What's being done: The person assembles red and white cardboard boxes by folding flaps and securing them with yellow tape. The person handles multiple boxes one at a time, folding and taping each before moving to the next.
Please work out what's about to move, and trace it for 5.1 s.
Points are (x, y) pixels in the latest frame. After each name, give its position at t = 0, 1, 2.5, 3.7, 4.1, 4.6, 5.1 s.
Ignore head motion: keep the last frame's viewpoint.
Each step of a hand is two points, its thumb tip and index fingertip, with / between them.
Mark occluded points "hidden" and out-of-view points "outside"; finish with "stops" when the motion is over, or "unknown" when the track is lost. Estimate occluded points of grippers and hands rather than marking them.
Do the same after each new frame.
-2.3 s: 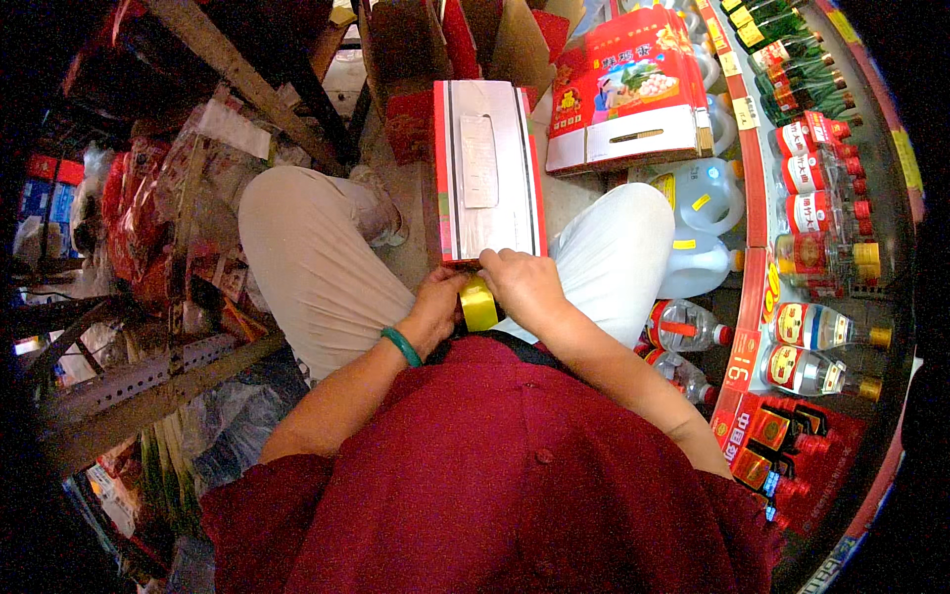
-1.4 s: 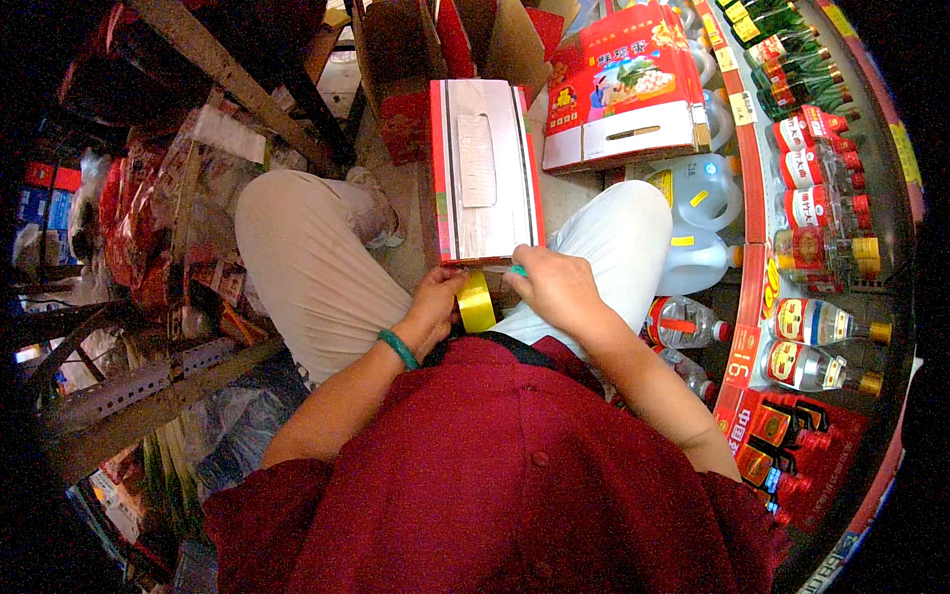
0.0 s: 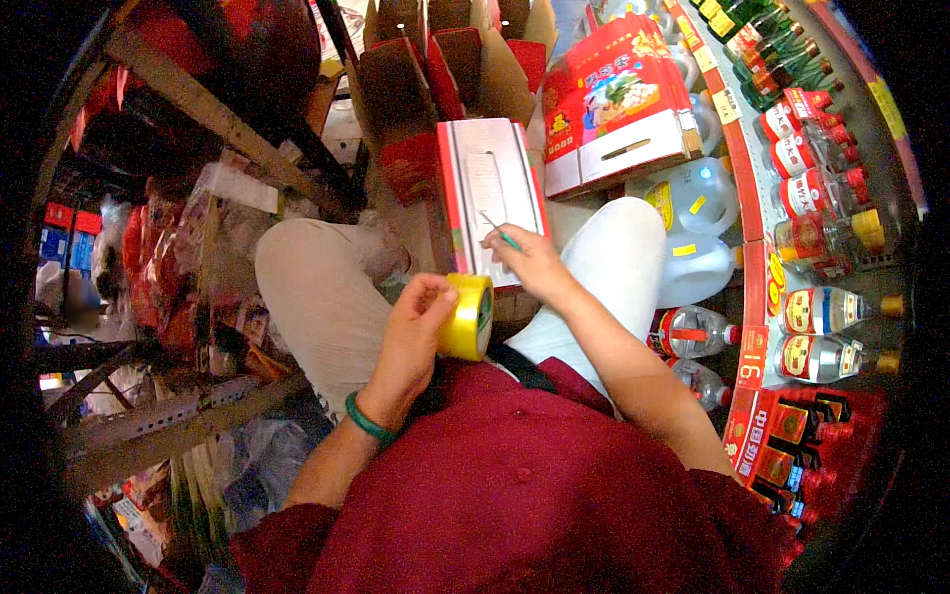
red and white cardboard box: (493, 200) (504, 193) (504, 193) (504, 193) (503, 195) (501, 198) (500, 228)
yellow tape roll: (466, 316) (471, 313) (509, 184) (489, 336) (492, 326) (481, 326) (439, 317)
small teal-handled knife: (500, 232) (472, 305) (593, 68) (544, 122) (488, 131) (492, 134) (552, 165)
left hand: (454, 295)/(453, 291) (474, 301)/(470, 281) (510, 181)/(508, 134) (471, 288)/(487, 307) (471, 278)/(492, 298) (463, 281)/(482, 295) (436, 266)/(444, 282)
right hand: (489, 246)/(486, 249) (502, 299)/(500, 286) (608, 77)/(610, 59) (546, 132)/(546, 124) (492, 138)/(494, 130) (491, 142)/(492, 133) (542, 169)/(548, 167)

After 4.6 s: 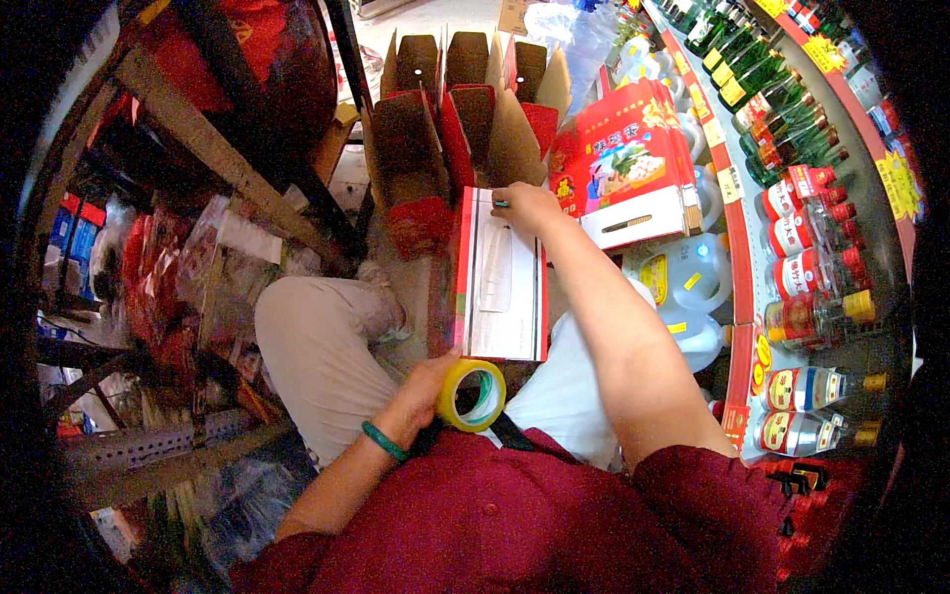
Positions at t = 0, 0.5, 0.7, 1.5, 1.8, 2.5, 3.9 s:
red and white cardboard box: (500, 275) (497, 304) (478, 289) (463, 257) (460, 257) (498, 248) (498, 248)
yellow tape roll: (471, 395) (431, 384) (388, 353) (357, 284) (346, 295) (388, 336) (453, 381)
small teal-handled knife: (497, 203) (553, 239) (540, 229) (539, 215) (531, 202) (410, 273) (566, 189)
left hand: (457, 350)/(474, 365) (432, 335)/(439, 351) (397, 297)/(405, 316) (384, 247)/(379, 260) (382, 263)/(374, 264) (403, 293)/(400, 296) (463, 365)/(466, 346)
right hand: (495, 212)/(497, 202) (543, 244)/(549, 241) (529, 233)/(536, 230) (530, 214)/(541, 211) (521, 201)/(528, 208) (415, 283)/(421, 273) (565, 194)/(575, 193)

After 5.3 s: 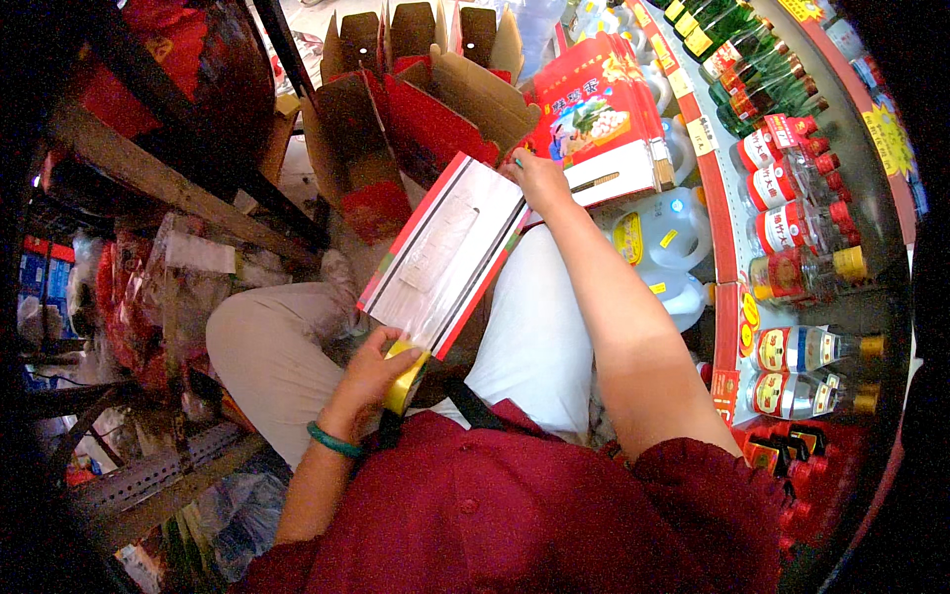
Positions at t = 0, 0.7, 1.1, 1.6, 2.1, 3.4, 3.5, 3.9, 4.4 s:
yellow tape roll: (404, 376) (408, 385) (402, 379) (398, 374) (395, 385) (384, 362) (387, 360) (394, 356) (400, 352)
small teal-handled knife: (517, 162) (525, 159) (524, 169) (517, 194) (530, 184) (580, 165) (541, 194) (547, 197) (546, 185)
left hand: (418, 352)/(407, 341) (421, 364)/(412, 351) (415, 353)/(410, 344) (407, 349)/(399, 342) (398, 357)/(399, 360) (390, 336)/(390, 335) (394, 334)/(392, 332) (404, 324)/(406, 324) (407, 319)/(410, 325)
right hand: (508, 167)/(518, 163) (516, 165)/(525, 160) (516, 176)/(526, 173) (511, 206)/(516, 206) (515, 188)/(519, 197) (564, 159)/(561, 159) (534, 188)/(533, 178) (536, 204)/(536, 191) (534, 186)/(544, 195)

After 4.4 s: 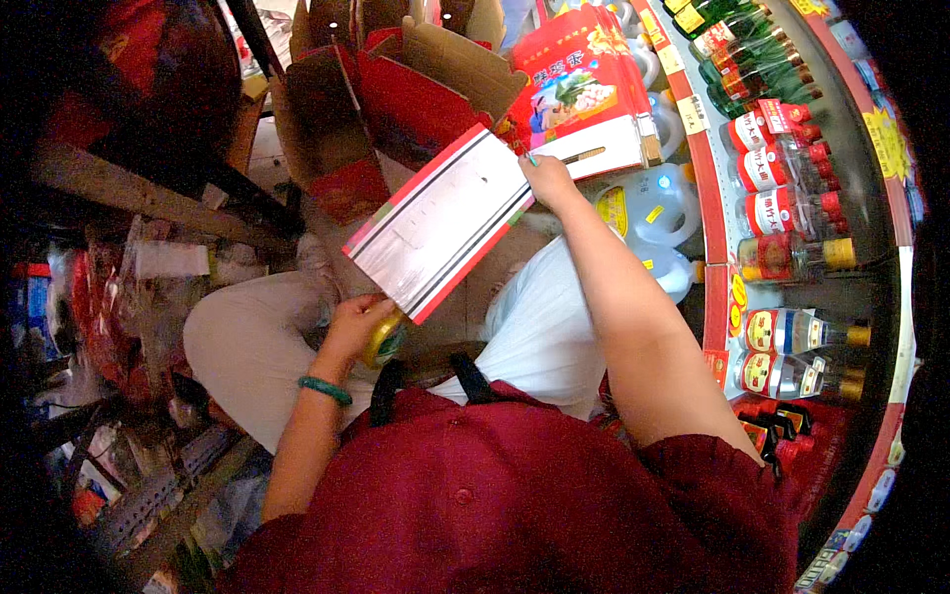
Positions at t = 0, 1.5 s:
red and white cardboard box: (441, 223) (464, 226)
small teal-handled knife: (530, 159) (564, 176)
right hand: (517, 160)/(527, 168) (532, 183)/(561, 179)

